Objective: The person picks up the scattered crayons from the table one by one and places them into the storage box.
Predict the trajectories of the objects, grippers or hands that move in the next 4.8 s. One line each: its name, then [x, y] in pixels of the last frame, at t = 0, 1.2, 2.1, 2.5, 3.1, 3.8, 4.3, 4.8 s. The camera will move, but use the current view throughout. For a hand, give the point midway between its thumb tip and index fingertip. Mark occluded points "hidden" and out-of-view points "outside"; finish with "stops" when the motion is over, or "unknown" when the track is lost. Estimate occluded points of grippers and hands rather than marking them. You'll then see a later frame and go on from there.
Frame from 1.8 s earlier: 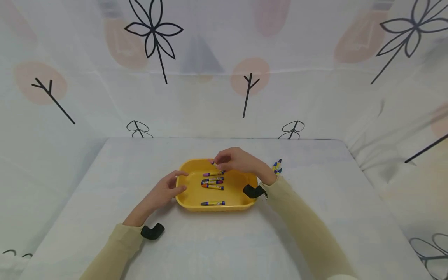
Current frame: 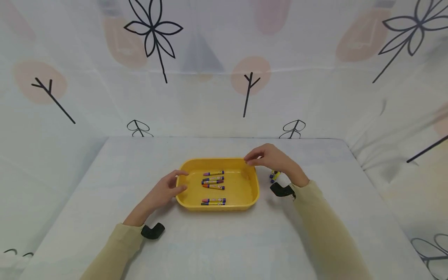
dark green crayon: [275, 177] [276, 177] [273, 172] [262, 164] [224, 155] [215, 186] [218, 196] [218, 196]
right hand: [252, 163] [286, 178] [284, 175] [270, 166] [232, 159] [224, 187] [224, 191] [240, 168]

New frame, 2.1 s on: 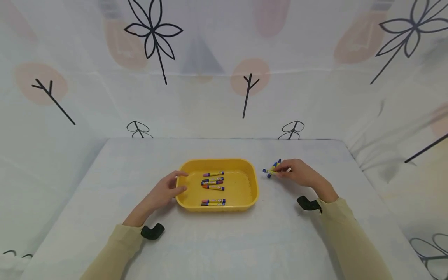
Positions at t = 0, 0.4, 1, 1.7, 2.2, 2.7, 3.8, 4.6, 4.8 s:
dark green crayon: [272, 173] [261, 165] [224, 156] [214, 186] [218, 197] stops
dark navy crayon: [278, 163] [278, 163] [278, 163] [278, 163] [278, 163] hidden [282, 167] [283, 172] [281, 169]
right hand: [283, 175] [269, 167] [232, 160] [223, 187] [224, 191] [239, 168] [286, 166] [291, 173] [288, 172]

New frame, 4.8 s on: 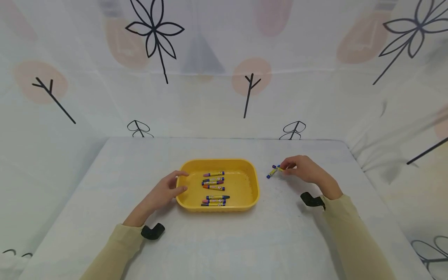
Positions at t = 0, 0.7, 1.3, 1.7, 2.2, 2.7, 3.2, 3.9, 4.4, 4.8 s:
dark navy crayon: [281, 170] [253, 160] [219, 161] [214, 181] [217, 191] stops
blue crayon: [273, 172] [273, 172] [273, 172] [273, 172] [273, 172] [273, 172] [273, 172] [272, 173] [273, 167] [263, 160]
right hand: [289, 172] [259, 161] [226, 162] [221, 182] [221, 187] [239, 168] [275, 166] [281, 175] [282, 169] [270, 160]

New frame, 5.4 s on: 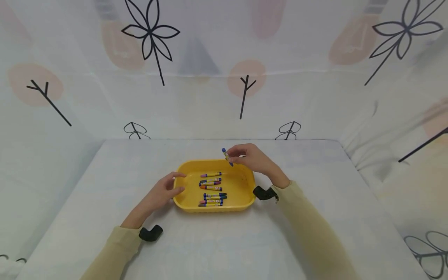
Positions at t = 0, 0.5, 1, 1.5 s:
blue crayon: [227, 157] [213, 167] [212, 185] [215, 190]
right hand: [234, 158] [220, 168] [220, 186] [221, 189]

